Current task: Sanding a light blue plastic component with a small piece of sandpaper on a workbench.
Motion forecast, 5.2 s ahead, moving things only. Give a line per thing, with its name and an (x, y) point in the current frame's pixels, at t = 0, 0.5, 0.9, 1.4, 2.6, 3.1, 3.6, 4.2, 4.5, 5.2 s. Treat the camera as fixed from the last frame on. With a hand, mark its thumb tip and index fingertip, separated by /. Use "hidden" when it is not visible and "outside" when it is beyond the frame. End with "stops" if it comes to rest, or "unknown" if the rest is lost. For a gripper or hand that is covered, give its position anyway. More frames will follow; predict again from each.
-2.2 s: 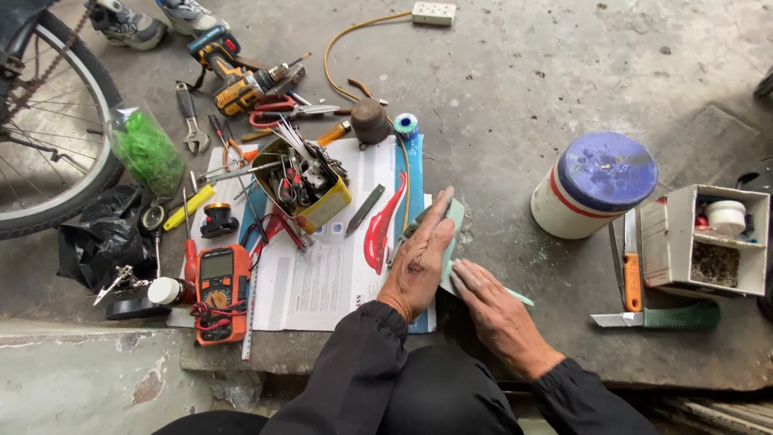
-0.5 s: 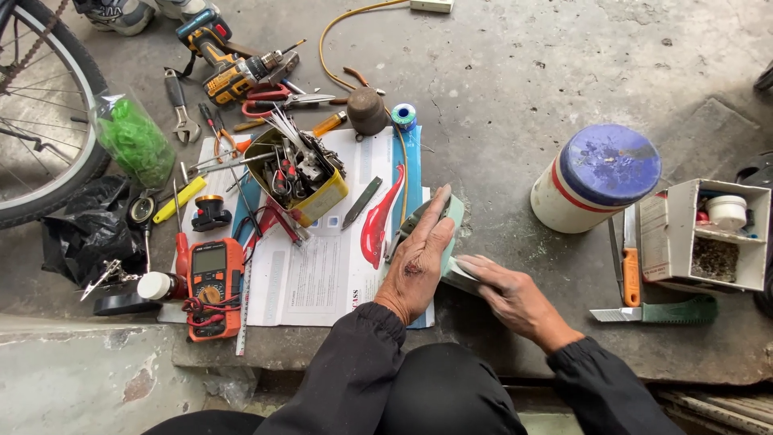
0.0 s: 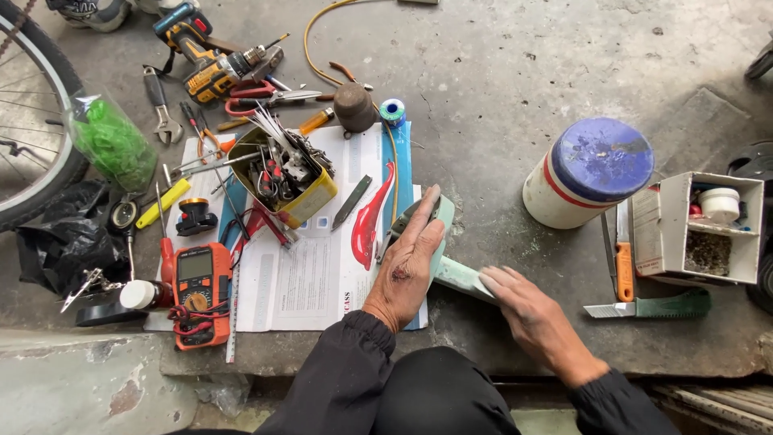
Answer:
small piece of sandpaper: (482, 286) (479, 287) (480, 287) (479, 284) (476, 287) (469, 296) (459, 290) (444, 282) (444, 277) (468, 284)
left hand: (437, 221)/(438, 185) (440, 223)/(438, 186) (438, 227)/(436, 188) (428, 254)/(426, 210) (426, 263)/(427, 213) (439, 237)/(437, 196) (445, 216)/(443, 180) stops
right hand: (500, 301)/(479, 276) (498, 302)/(480, 277) (500, 304)/(483, 278) (499, 300)/(480, 275) (505, 305)/(477, 279) (501, 313)/(472, 287) (481, 304)/(461, 282) (465, 297)/(445, 276) (465, 288)/(445, 269) (486, 295)/(468, 275)

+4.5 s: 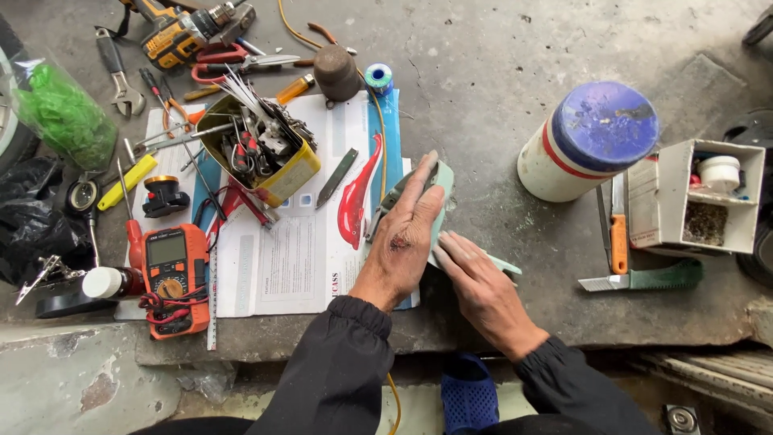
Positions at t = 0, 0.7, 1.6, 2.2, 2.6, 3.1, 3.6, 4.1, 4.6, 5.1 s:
light blue plastic component: (437, 234) (436, 244) (437, 242) (442, 233) (441, 232) (441, 238) (439, 252) (442, 260) (451, 253) (444, 243)
small piece of sandpaper: (435, 257) (460, 264) (470, 257) (439, 256) (426, 261) (466, 272) (603, 342) (721, 380) (518, 242) (488, 246)
left hand: (438, 187)/(435, 151) (437, 188)/(432, 150) (438, 197)/(435, 157) (456, 163)/(449, 137) (456, 163)/(448, 136) (455, 153)/(447, 131) (451, 156)/(439, 134) (432, 170)/(410, 144) (424, 184)/(398, 153) (417, 186)/(399, 159)
right hand: (457, 268)/(435, 249) (479, 275)/(460, 254) (478, 276)/(462, 256) (459, 269)/(438, 248) (446, 270)/(422, 251) (493, 282)/(465, 262) (615, 345)/(593, 296) (737, 378)/(708, 302) (517, 272)/(514, 242) (484, 285)/(480, 242)

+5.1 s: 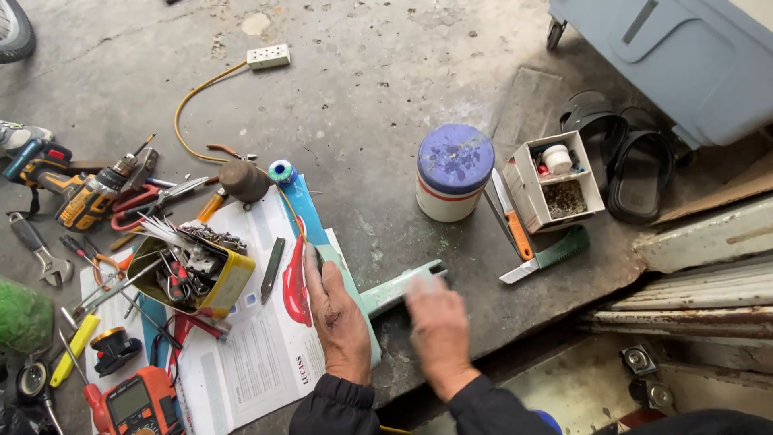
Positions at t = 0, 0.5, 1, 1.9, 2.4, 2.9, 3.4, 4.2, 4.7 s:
small piece of sandpaper: (420, 280) (409, 288) (408, 293) (405, 293) (420, 281) (395, 291) (441, 275) (421, 279) (407, 293)
left hand: (324, 266)/(307, 245) (330, 270)/(307, 248) (331, 278)/(308, 252) (330, 275)/(309, 251) (330, 278)/(310, 250) (332, 281)/(311, 253) (334, 282)/(312, 254) (336, 284)/(313, 257) (338, 292)/(315, 265)
right hand: (430, 315)/(411, 280) (408, 320)/(397, 289) (413, 327)/(393, 298) (413, 321)/(392, 290) (422, 321)/(409, 277) (409, 322)/(382, 292) (446, 299)/(432, 270) (431, 321)/(411, 283) (422, 330)/(399, 292)

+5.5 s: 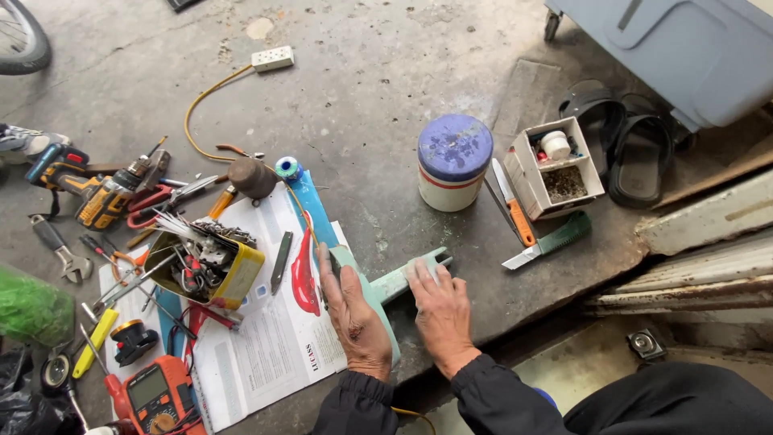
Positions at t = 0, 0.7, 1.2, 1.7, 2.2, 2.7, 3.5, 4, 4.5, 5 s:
small piece of sandpaper: (420, 267) (426, 268) (398, 283) (426, 267) (399, 281) (413, 275) (396, 283) (416, 273) (422, 265) (413, 270)
left hand: (342, 271)/(319, 245) (341, 265)/(319, 241) (341, 267)/(320, 242) (341, 268)/(320, 244) (339, 267)/(319, 242) (341, 265)/(319, 240) (341, 266)/(319, 241) (337, 261)/(317, 238) (329, 245)/(312, 225) (328, 244)/(312, 226)
right hand: (429, 291)/(410, 265) (433, 296)/(414, 267) (410, 312)/(387, 281) (438, 295)/(417, 265) (416, 311)/(384, 281) (432, 303)/(406, 271) (421, 323)/(388, 283) (437, 308)/(404, 274) (437, 302)/(408, 265) (386, 321)/(367, 284)

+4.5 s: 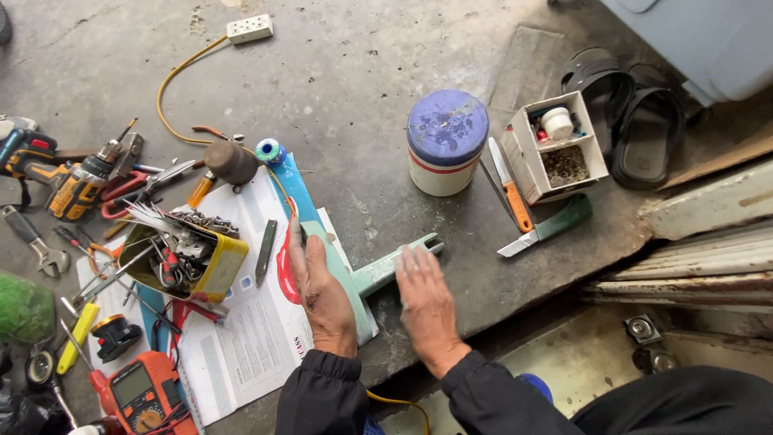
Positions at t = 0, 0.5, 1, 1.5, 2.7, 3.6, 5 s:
small piece of sandpaper: (413, 254) (404, 259) (395, 265) (413, 251) hidden (411, 252) (395, 262)
left hand: (308, 240)/(290, 216) (308, 238)/(292, 216) (305, 234)/(288, 211) (312, 226)/(293, 209) (310, 226)/(293, 209) (308, 241)/(293, 218) (317, 265)/(295, 238)
right hand: (429, 292)/(398, 255) (375, 313)/(354, 276) (405, 301)/(379, 267) (410, 286)/(397, 263) (399, 297)/(383, 271) (416, 294)/(398, 262) (400, 290)/(381, 266)

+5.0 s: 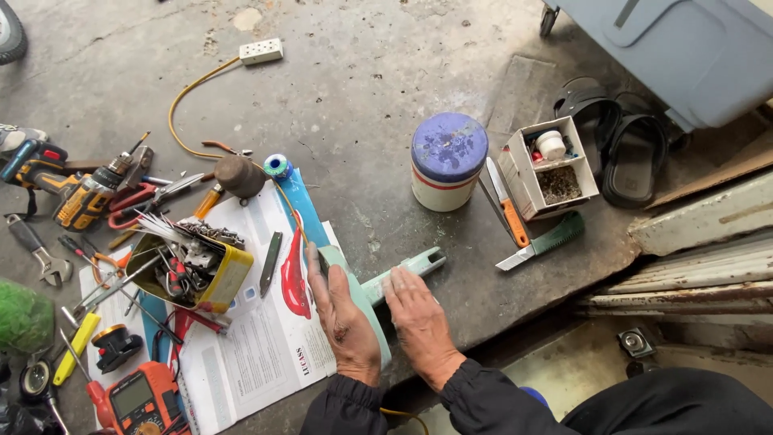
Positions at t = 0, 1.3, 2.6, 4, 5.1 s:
small piece of sandpaper: (399, 273) (413, 266) hidden hidden hidden
left hand: (329, 272)/(307, 247) (332, 271)/(310, 246) (339, 288)/(317, 257) (374, 343)/(340, 312) (380, 349)/(340, 319)
right hand: (403, 301)/(385, 277) (429, 301)/(402, 268) (415, 307)/(385, 275) (382, 321)/(365, 301) (427, 293)/(394, 283)

